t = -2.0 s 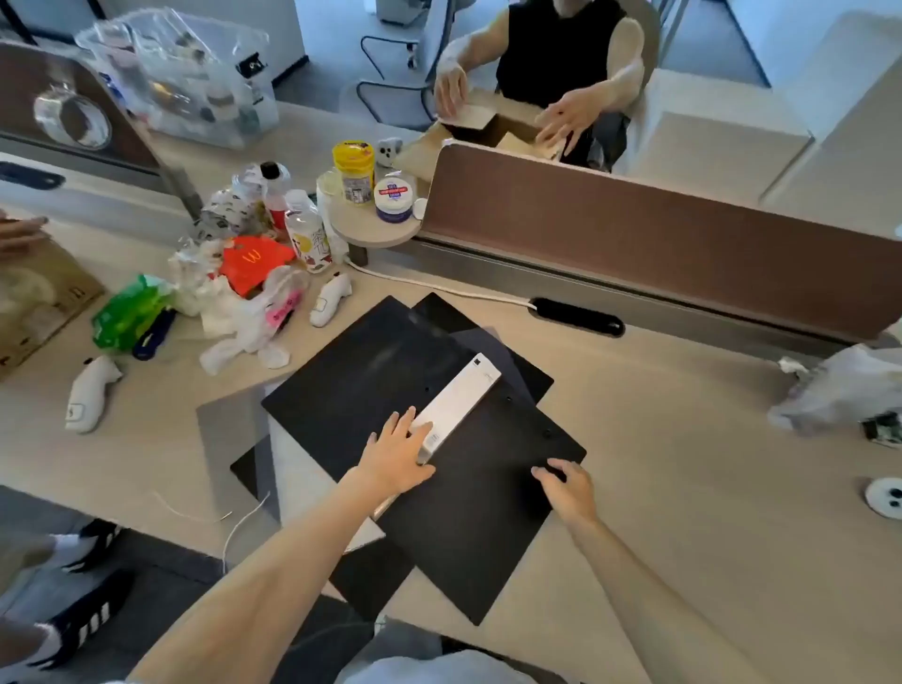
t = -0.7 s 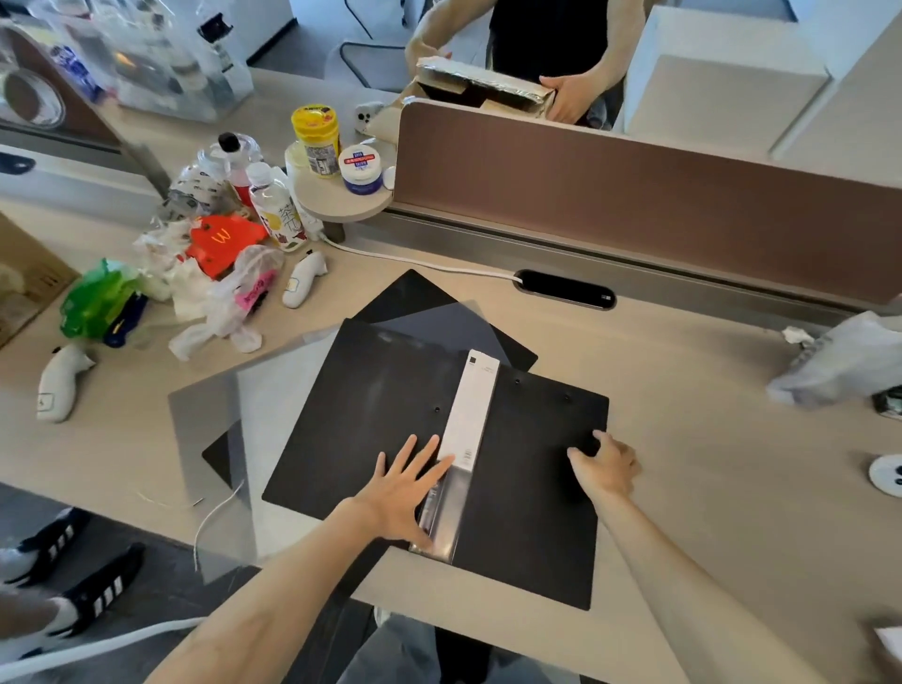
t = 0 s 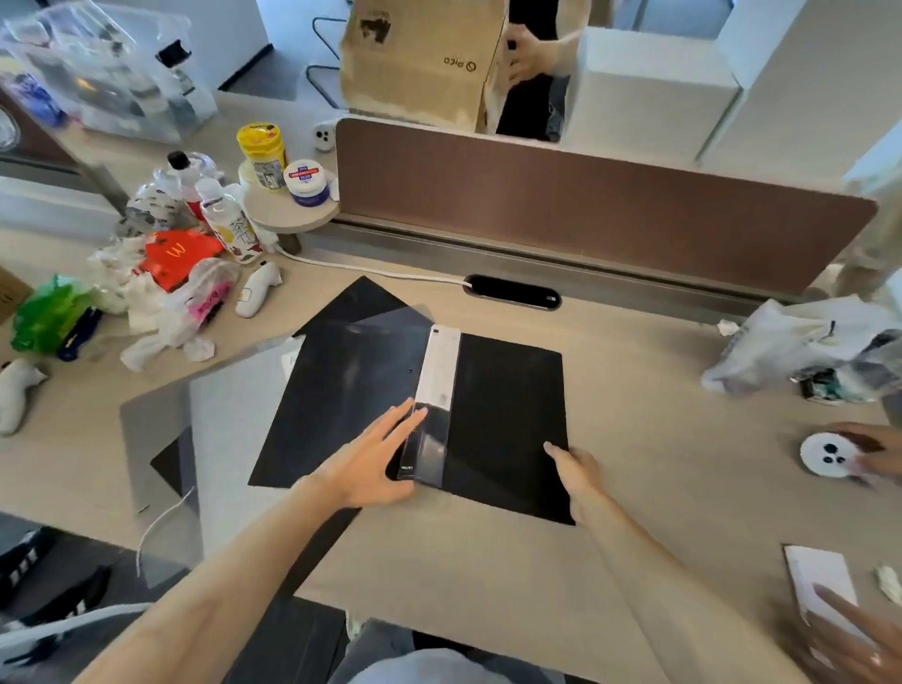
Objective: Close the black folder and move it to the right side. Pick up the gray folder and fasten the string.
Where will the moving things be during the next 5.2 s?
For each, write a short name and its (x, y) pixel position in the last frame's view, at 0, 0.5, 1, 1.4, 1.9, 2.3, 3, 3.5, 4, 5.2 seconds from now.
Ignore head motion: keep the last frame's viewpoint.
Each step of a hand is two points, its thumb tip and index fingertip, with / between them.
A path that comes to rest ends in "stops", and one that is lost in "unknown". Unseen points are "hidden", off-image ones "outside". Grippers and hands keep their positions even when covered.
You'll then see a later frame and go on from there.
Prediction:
black folder with white spine label: (440, 412) (496, 355) (518, 371) (578, 429) (611, 445) (608, 433) stops
translucent gray folder with string: (247, 430) (247, 430) (247, 430) (247, 430) (247, 430) (247, 430) (335, 427) (343, 425) (337, 426) (408, 349)
left hand: (420, 479)/(423, 406) (430, 372)/(403, 324) (446, 331)/(456, 324) (525, 382)/(514, 367) (553, 415)/(548, 384) (501, 425)/(498, 397) (329, 451)/(321, 421) (350, 480)/(346, 421) (338, 499)/(328, 424) (357, 369)/(349, 353)
right hand: (543, 445)/(551, 453) (580, 388)/(577, 377) (571, 375)/(588, 358) (643, 434)/(648, 425) (659, 454)/(669, 440) (588, 427)/(591, 409) (416, 433)/(420, 419) (435, 410)/(466, 398) (439, 400)/(432, 386) (493, 355)/(497, 360)

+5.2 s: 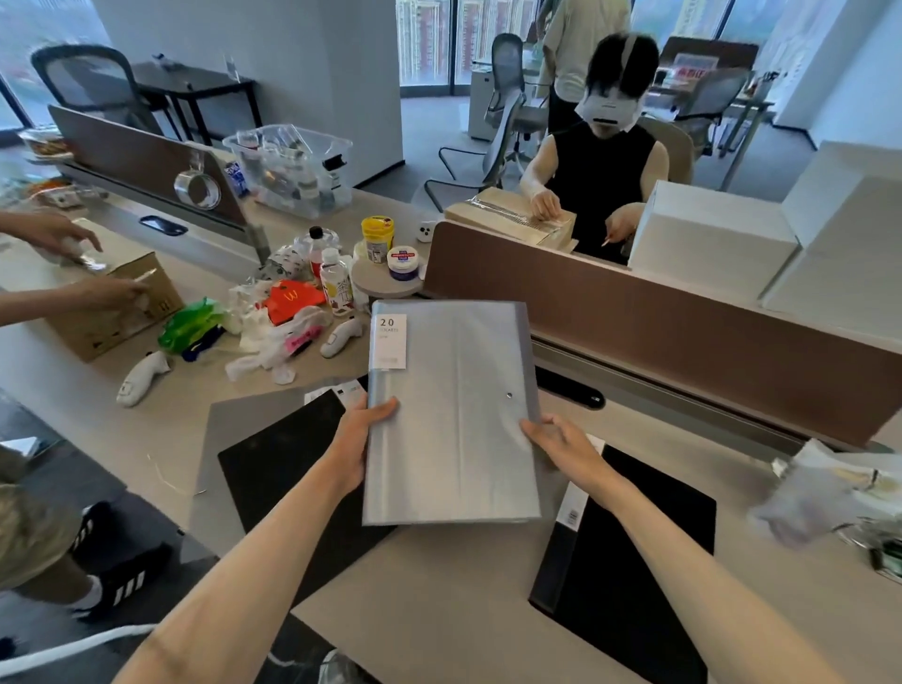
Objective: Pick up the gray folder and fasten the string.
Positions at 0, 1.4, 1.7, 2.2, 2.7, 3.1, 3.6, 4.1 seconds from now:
translucent gray folder with string: (451, 413) (409, 503) stops
left hand: (403, 407)/(400, 395) (417, 548)/(448, 530) (410, 565)/(441, 551) (420, 554)/(448, 530) (397, 578)/(431, 543) (400, 573)/(433, 543) (410, 547)/(439, 526) (409, 546)/(437, 527)
right hand: (519, 422)/(524, 431) (464, 498)/(462, 496) (455, 507)/(450, 505) (448, 515)/(445, 505) (484, 528)/(478, 525) (468, 539)/(462, 541) (445, 525)/(437, 513) (464, 514)/(464, 513)

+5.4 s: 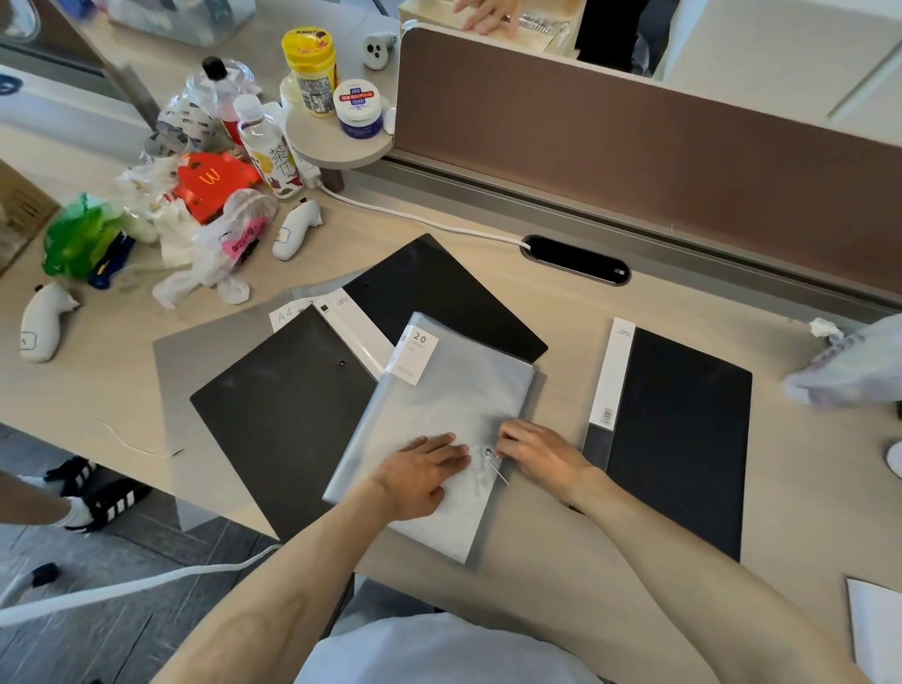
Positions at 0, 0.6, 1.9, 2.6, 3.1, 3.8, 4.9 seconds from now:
translucent gray folder with string: (435, 433) (435, 434) (435, 434) (442, 436) (432, 436) (629, 441) (669, 445)
left hand: (443, 481)/(469, 448) (445, 479)/(471, 448) (445, 480)/(471, 450) (423, 435)/(439, 408) (401, 393)/(395, 380) (590, 387)/(572, 373) (507, 398)/(512, 376)
right hand: (527, 453)/(513, 458) (497, 461)/(499, 462) (493, 465)/(494, 471) (506, 472)/(497, 465) (506, 459)/(514, 444) (719, 467)/(720, 451) (601, 414)/(589, 410)

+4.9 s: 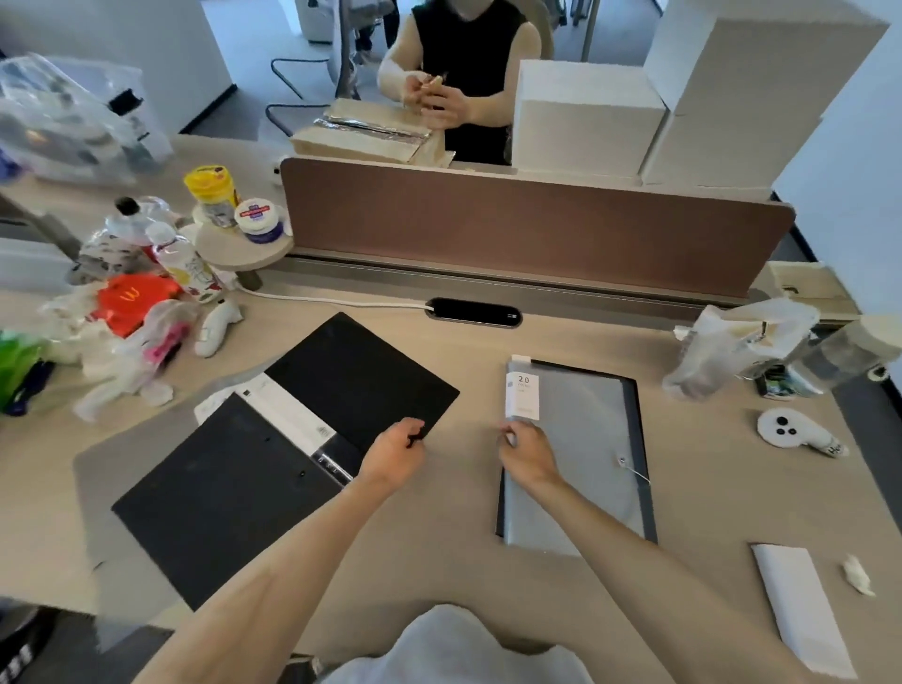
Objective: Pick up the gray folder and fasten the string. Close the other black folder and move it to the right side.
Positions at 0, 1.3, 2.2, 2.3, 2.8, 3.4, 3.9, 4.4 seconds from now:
black folder with white spine label: (289, 444) (286, 462) (294, 379) (305, 399) (340, 405) (343, 463) (388, 472) (457, 460)
left hand: (417, 441)/(421, 421) (261, 527)/(278, 486) (247, 419)/(223, 419) (266, 413)/(236, 420) (260, 411)/(236, 394) (292, 447)/(282, 419) (346, 460)/(340, 430) (439, 438)/(428, 420)
right hand: (501, 438)/(493, 437) (375, 430)/(385, 442) (389, 445)/(379, 433) (395, 451)/(390, 445) (434, 408)/(426, 416) (401, 436)/(405, 433) (466, 466)/(464, 454) (609, 454)/(610, 450)

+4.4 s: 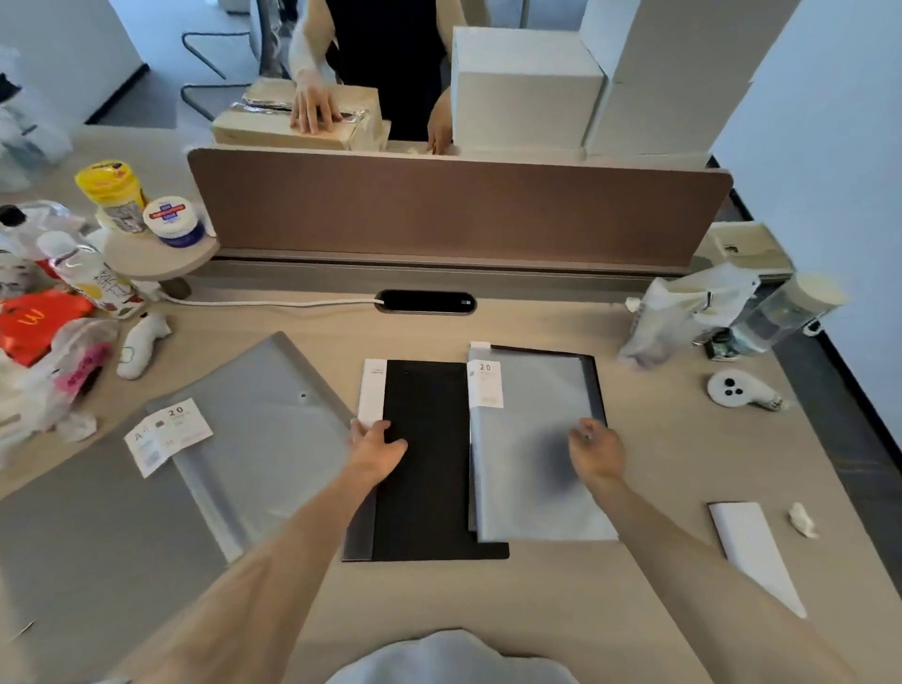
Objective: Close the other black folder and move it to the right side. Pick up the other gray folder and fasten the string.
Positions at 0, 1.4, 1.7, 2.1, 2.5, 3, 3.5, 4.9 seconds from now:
black folder with white spine label: (543, 437) (508, 427) stops
translucent gray folder with string: (541, 446) (509, 431) stops
black folder with white spine label: (423, 460) (439, 429) stops
translucent gray folder with string: (190, 487) (190, 487) (190, 487) (240, 471) (246, 479) (235, 479) (244, 463) (307, 469)
left hand: (402, 440)/(389, 422) (415, 449)/(408, 421) (299, 499)/(291, 469) (209, 550)/(184, 510) (219, 577)/(193, 501) (171, 579)/(184, 508) (128, 549)/(154, 502) (218, 552)/(214, 533)
right hand: (573, 436)/(574, 431) (506, 415)/(508, 399) (378, 441)/(383, 428) (333, 442)/(356, 430) (337, 449)/(359, 441) (345, 469)/(354, 465) (338, 474)/(337, 463) (344, 481)/(341, 474)

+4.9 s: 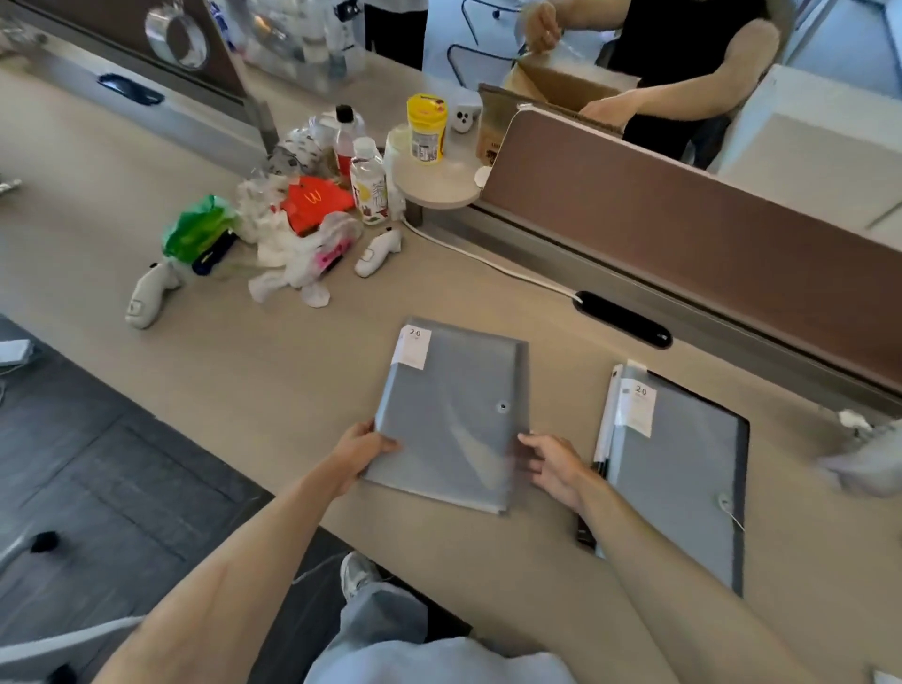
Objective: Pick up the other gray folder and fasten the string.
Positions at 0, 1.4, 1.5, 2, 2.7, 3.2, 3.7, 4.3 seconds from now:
translucent gray folder with string: (451, 415) (433, 411) (426, 415) (426, 378) (390, 407) (388, 407) (402, 413) (400, 416)
left hand: (403, 448)/(395, 430) (390, 411)/(364, 371) (385, 403)/(357, 383) (384, 361)/(380, 352) (348, 407)/(360, 367) (413, 438)/(426, 405) (425, 455)/(433, 415) (418, 456)/(427, 420)
right hand: (514, 444)/(511, 436) (501, 436)/(495, 425) (504, 437)/(494, 424) (503, 392)/(495, 396) (496, 421)/(496, 443) (500, 427)/(499, 426) (455, 410)/(454, 406) (442, 407)/(433, 404)

